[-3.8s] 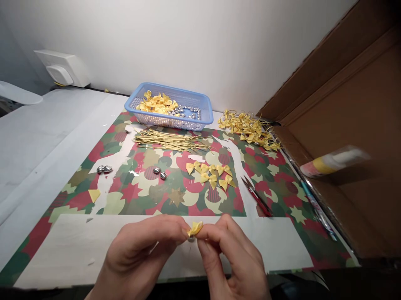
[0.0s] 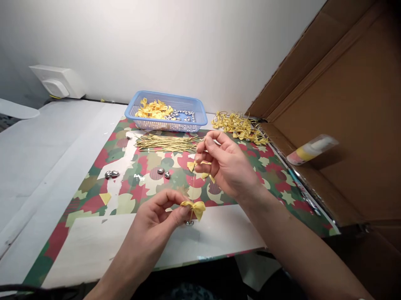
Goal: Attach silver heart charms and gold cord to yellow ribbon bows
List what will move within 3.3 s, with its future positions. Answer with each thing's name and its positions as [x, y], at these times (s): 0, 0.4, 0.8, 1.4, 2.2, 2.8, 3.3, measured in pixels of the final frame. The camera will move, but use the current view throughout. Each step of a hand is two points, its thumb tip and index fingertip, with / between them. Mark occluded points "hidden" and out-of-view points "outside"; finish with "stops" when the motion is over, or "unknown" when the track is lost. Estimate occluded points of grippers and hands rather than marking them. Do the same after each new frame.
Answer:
yellow ribbon bow with silver charm: [193, 209] [193, 210] [194, 211] [185, 203] [189, 202] [190, 204] [192, 216]
sewing needle with thread: [202, 143] [210, 138] [216, 134] hidden hidden hidden [226, 153]
left hand: [192, 201]/[189, 208] [192, 202]/[189, 210] [191, 202]/[188, 209] [187, 196]/[179, 203] [196, 210]/[185, 196] [195, 203]/[195, 205] [196, 205]/[197, 220]
right hand: [200, 133]/[207, 143] [211, 126]/[217, 134] [220, 123]/[224, 131] [198, 182]/[195, 187] [198, 201]/[200, 214] [197, 203]/[199, 217] [227, 146]/[228, 136]

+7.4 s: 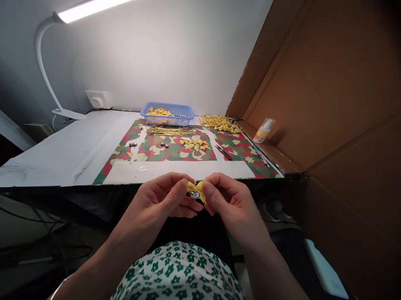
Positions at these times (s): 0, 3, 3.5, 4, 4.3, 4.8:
yellow ribbon bow with silver charm: [195, 189] hidden hidden [209, 196] [205, 194] [184, 189]

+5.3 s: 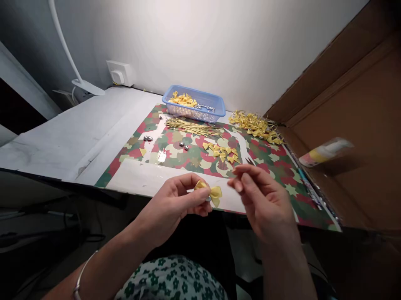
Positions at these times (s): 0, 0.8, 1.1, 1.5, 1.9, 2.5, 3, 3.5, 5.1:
yellow ribbon bow with silver charm: [210, 193] [215, 161] [220, 161] [214, 162] [216, 168] [216, 169] [214, 163] [206, 171] [202, 165]
sewing needle with thread: [234, 172] [230, 167] [229, 165] [250, 151] [217, 164] [219, 163] [221, 162] [225, 165] [221, 163]
left hand: [214, 188]/[206, 197] [220, 164]/[215, 150] [221, 169]/[221, 161] [217, 168]/[213, 163] [220, 175]/[216, 153] [213, 158]/[217, 167] [211, 163]/[212, 161] [202, 170]/[205, 169] unknown
right hand: [242, 173]/[234, 172] [217, 162]/[217, 174] [233, 161]/[227, 167] [259, 157]/[257, 153] [222, 168]/[215, 161] [222, 171]/[224, 183] [227, 165]/[215, 162] [230, 164]/[223, 170] [229, 171]/[221, 168]

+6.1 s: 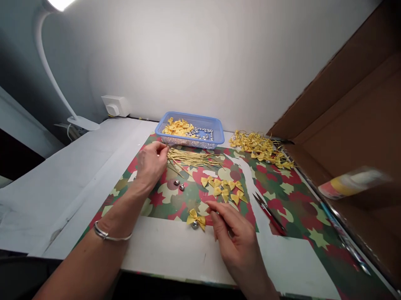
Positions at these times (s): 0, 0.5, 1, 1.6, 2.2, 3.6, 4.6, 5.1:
gold cord piece: [167, 155] [208, 218] [204, 244] [206, 247] [202, 244] [203, 242] [207, 245] [205, 246]
sewing needle with thread: [206, 205] [213, 218] [209, 223] hidden hidden [214, 220] [217, 215] hidden
left hand: [172, 144]/[171, 146] [203, 189]/[198, 198] [199, 201]/[195, 208] [199, 206]/[193, 205] [183, 228]/[197, 228] [193, 226]/[207, 230] [202, 230]/[206, 245] [202, 227]/[209, 236]
right hand: [215, 213]/[205, 206] [218, 229]/[216, 214] [216, 235]/[207, 224] [224, 266]/[210, 265] [214, 236]/[215, 265] [216, 234]/[207, 231] [223, 233]/[209, 235] [216, 227]/[207, 227]

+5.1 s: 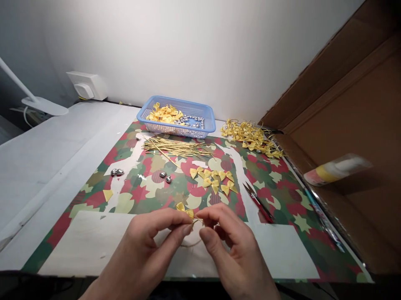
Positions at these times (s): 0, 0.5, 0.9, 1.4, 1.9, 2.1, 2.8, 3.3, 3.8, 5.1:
yellow ribbon bow with silver charm: [185, 210] [185, 210] [185, 210] [185, 210] [185, 210] [185, 210] [185, 210] [185, 210] [184, 212] [193, 226]
gold cord piece: [190, 243] [198, 236] [195, 239] [195, 236] [195, 238] [195, 237] [193, 236] [192, 234] [188, 240] [194, 242]
left hand: [187, 222]/[194, 232] [188, 227]/[201, 227] [191, 225]/[199, 234] [186, 225]/[194, 238] [185, 225]/[194, 236] [184, 227]/[195, 238] [182, 229]/[193, 241] [178, 225]/[188, 229] [180, 207]/[185, 203] [186, 232]/[193, 237]
right hand: [203, 222]/[193, 222] [208, 227]/[198, 232] [207, 227]/[195, 234] [207, 228]/[196, 230] [209, 231]/[197, 235] [209, 230]/[196, 234] [205, 229]/[195, 235] [207, 229]/[196, 236] [207, 224]/[202, 236] [203, 228]/[195, 241]

